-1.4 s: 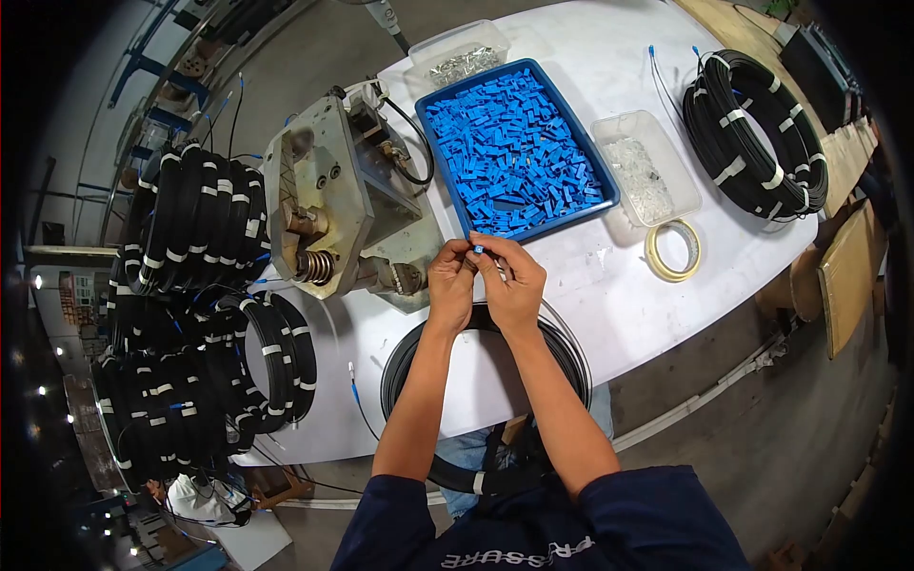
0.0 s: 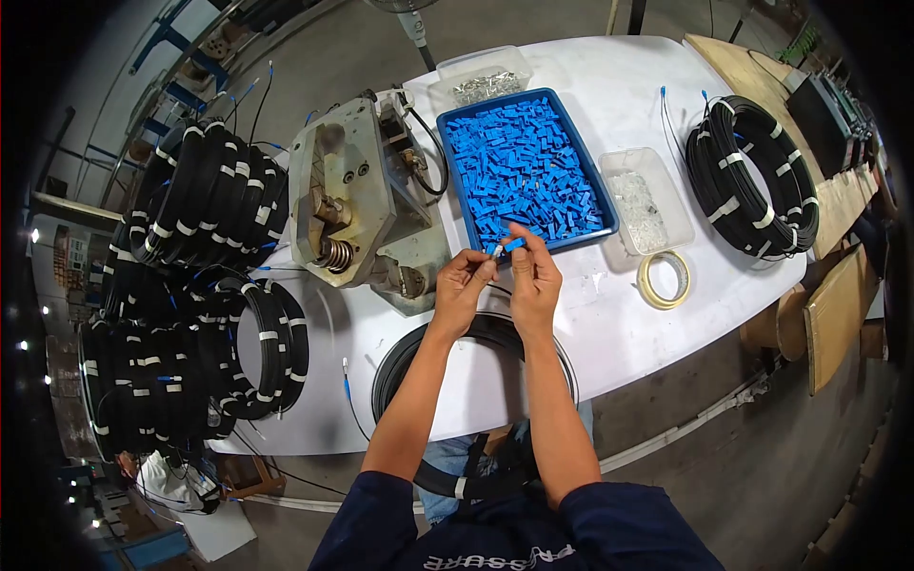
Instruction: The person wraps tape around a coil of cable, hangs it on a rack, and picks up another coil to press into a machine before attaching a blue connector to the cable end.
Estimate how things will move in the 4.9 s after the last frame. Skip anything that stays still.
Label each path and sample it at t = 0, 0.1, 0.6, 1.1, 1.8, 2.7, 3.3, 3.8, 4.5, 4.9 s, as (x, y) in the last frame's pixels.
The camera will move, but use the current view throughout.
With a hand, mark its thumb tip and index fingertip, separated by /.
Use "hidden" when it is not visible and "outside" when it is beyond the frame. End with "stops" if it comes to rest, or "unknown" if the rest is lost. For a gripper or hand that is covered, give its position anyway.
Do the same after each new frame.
small blue connector housing: (514, 244) (513, 245) (516, 241) (489, 251) (479, 280) (485, 279) (483, 275) (485, 271) (503, 266) (498, 270)
black cable end with white plug: (496, 254) (495, 255) (500, 255) (482, 264) (472, 288) (477, 287) (477, 284) (479, 278) (485, 275) (485, 282)
left hand: (491, 264)/(491, 262) (489, 267)/(490, 263) (490, 268)/(493, 267) (484, 272)/(489, 274) (473, 288)/(475, 287) (478, 289)/(480, 289) (476, 287)/(478, 287) (480, 282)/(481, 278) (489, 282)/(484, 269) (489, 288)/(487, 273)
right hand: (515, 249)/(509, 230) (516, 247)/(510, 229) (522, 245)/(514, 224) (494, 255)/(492, 236) (478, 282)/(475, 273) (488, 278)/(483, 270) (484, 274)/(480, 270) (489, 271)/(481, 266) (513, 265)/(506, 259) (511, 263)/(503, 260)

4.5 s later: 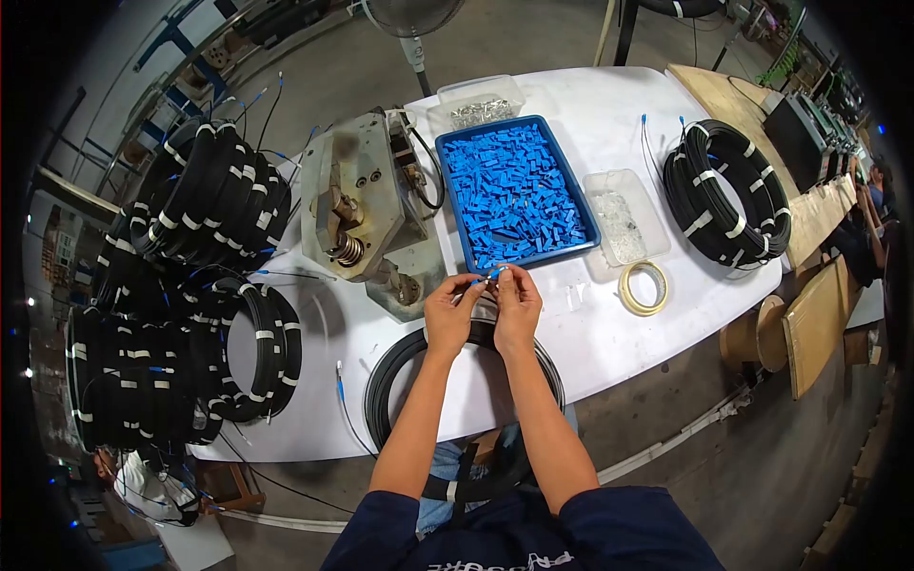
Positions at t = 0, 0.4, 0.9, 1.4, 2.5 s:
left hand: (482, 288)/(478, 276) (482, 293)/(481, 280) (485, 296)/(483, 290) (488, 293)/(484, 291) (493, 296)/(488, 298)
right hand: (505, 271)/(498, 267) (503, 269)/(495, 268) (496, 271)/(496, 283) (499, 273)/(500, 284) (502, 274)/(506, 286)

